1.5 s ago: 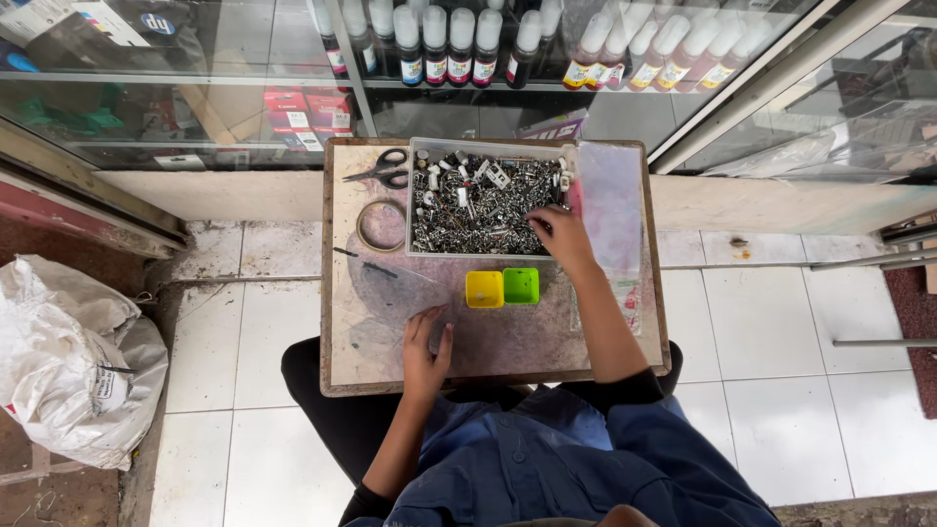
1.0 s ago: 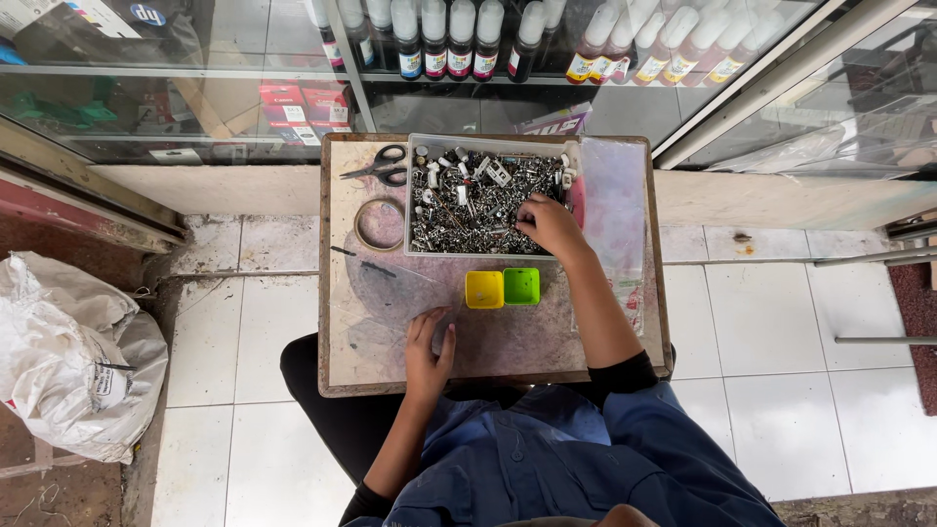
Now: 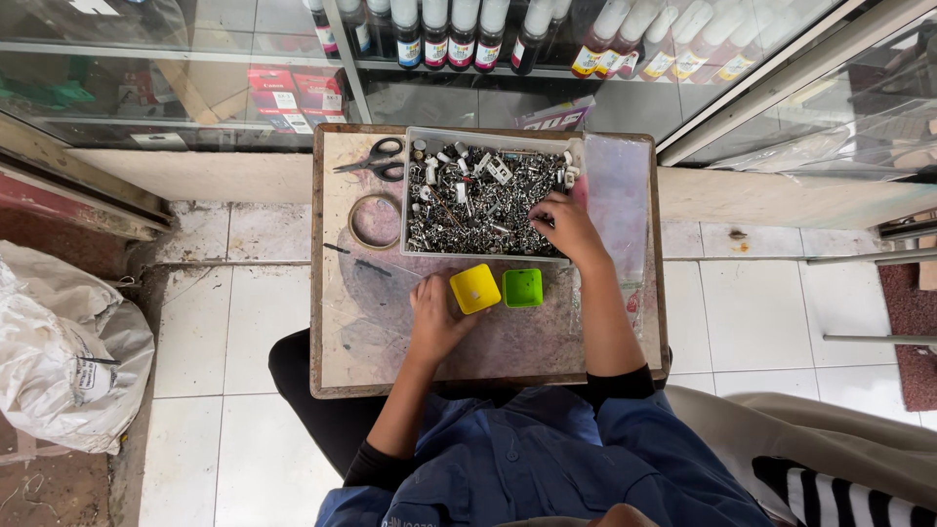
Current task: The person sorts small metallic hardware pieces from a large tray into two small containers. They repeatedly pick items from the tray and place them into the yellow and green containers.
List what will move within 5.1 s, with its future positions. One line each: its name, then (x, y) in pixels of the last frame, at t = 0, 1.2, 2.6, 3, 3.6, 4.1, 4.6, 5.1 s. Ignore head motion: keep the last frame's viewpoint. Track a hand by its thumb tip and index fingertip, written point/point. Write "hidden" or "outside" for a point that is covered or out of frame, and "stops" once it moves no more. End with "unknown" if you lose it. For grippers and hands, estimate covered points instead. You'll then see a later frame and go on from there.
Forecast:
right hand: (534, 225)/(532, 219) (484, 221)/(488, 216) (500, 204)/(499, 202) (492, 209)/(495, 204) (493, 285)/(491, 274) (544, 221)/(536, 215) (522, 221)/(523, 216) (517, 220)/(519, 217)

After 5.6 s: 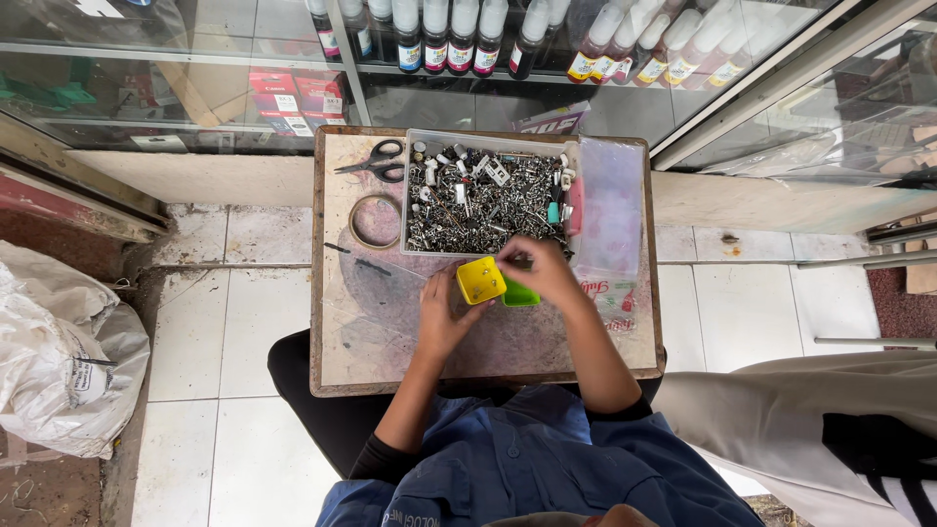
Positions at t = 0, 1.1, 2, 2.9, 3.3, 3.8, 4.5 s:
right hand: (501, 273)/(499, 262) (516, 230)/(510, 219) (509, 231)/(510, 226) (500, 272)/(495, 264) (521, 227)/(518, 221) (515, 232)/(519, 227) (506, 247)/(507, 242)

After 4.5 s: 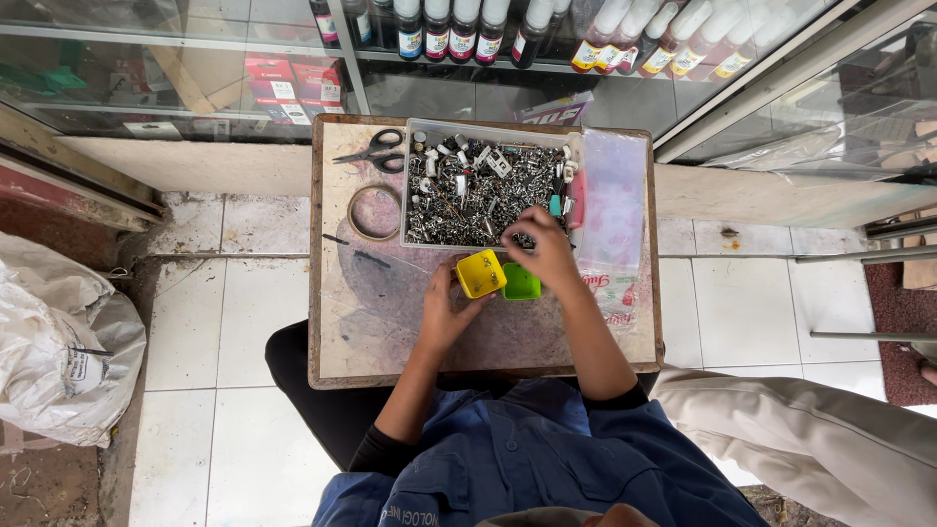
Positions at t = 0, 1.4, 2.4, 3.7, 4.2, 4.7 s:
right hand: (506, 241)/(507, 236) (510, 213)/(511, 207) (499, 206)/(504, 203) (499, 264)/(497, 261) (520, 282)/(503, 286) (507, 281)/(493, 281)

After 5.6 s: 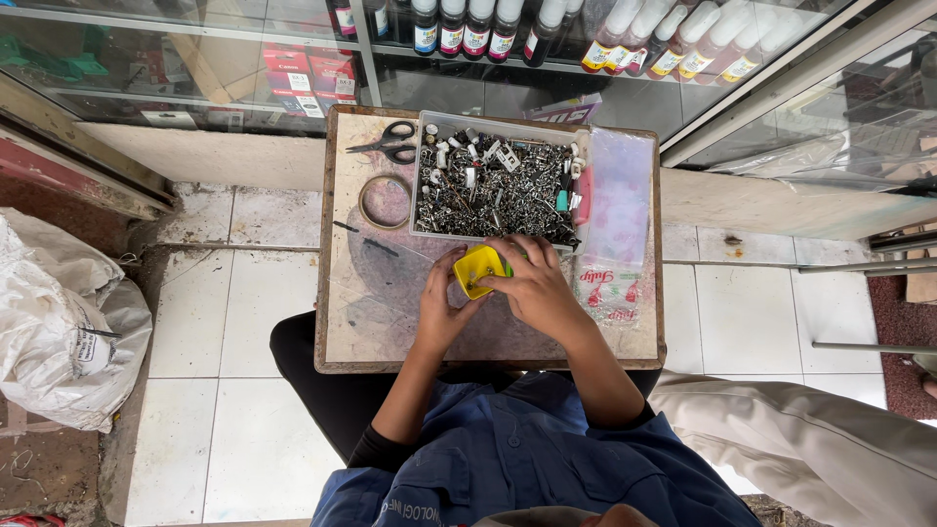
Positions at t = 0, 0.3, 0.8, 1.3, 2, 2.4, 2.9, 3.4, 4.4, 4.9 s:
right hand: (507, 279)/(486, 284) (506, 278)/(486, 284) (541, 250)/(513, 241) (518, 219)/(516, 213) (529, 206)/(526, 198) (507, 211)/(508, 207) (531, 198)/(528, 194) (531, 204)/(531, 202) (534, 187)/(531, 181) (533, 201)/(532, 196)

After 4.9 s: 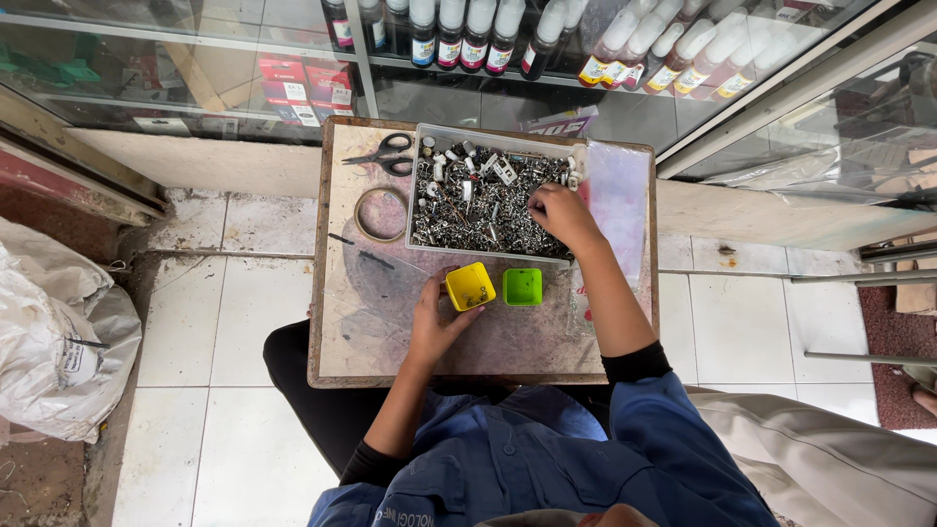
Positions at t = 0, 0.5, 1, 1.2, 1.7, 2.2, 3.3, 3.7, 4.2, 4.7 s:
small yellow square container: (470, 287) (473, 284) (469, 250) (457, 244) (436, 254) (444, 271) (464, 282) (456, 287) stops
left hand: (481, 308)/(451, 267) (483, 307)/(454, 268) (483, 275)/(449, 239) (472, 269)/(435, 234) (452, 275)/(416, 244) (460, 292)/(425, 259) (476, 307)/(445, 270) stops
right hand: (532, 213)/(531, 207) (523, 229)/(520, 228) (524, 221)/(522, 214) (543, 198)/(539, 194) (520, 239)/(522, 235) (523, 234)/(524, 231) (479, 236)/(476, 229) (505, 235)/(506, 227) (511, 222)/(505, 219) (496, 226)/(497, 223)

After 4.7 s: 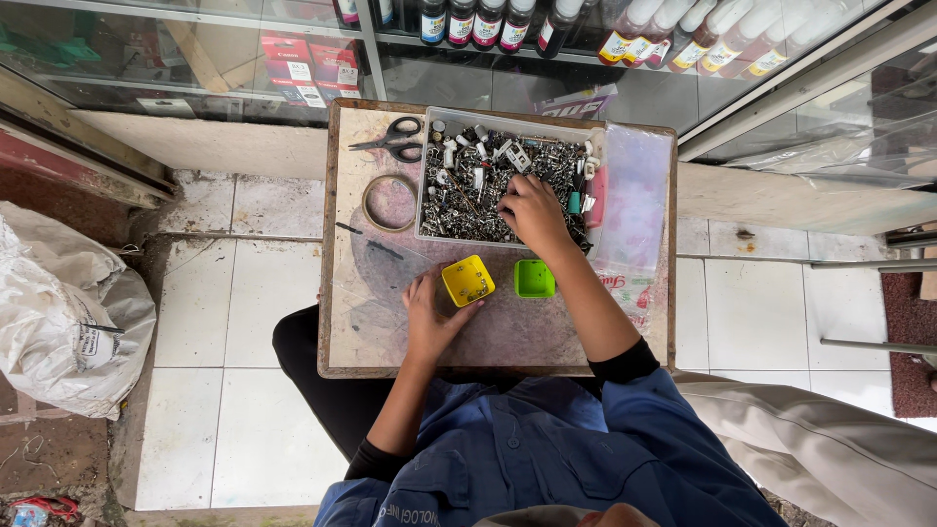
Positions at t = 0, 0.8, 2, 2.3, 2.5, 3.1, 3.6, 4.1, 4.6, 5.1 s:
right hand: (504, 214)/(505, 211) (521, 215)/(516, 206) (505, 199)/(507, 190) (501, 197)/(507, 192) (499, 197)/(505, 192) (553, 167)/(547, 177) (519, 189)/(514, 187) (522, 199)/(519, 197) (503, 202)/(507, 198) (522, 195)/(525, 194)

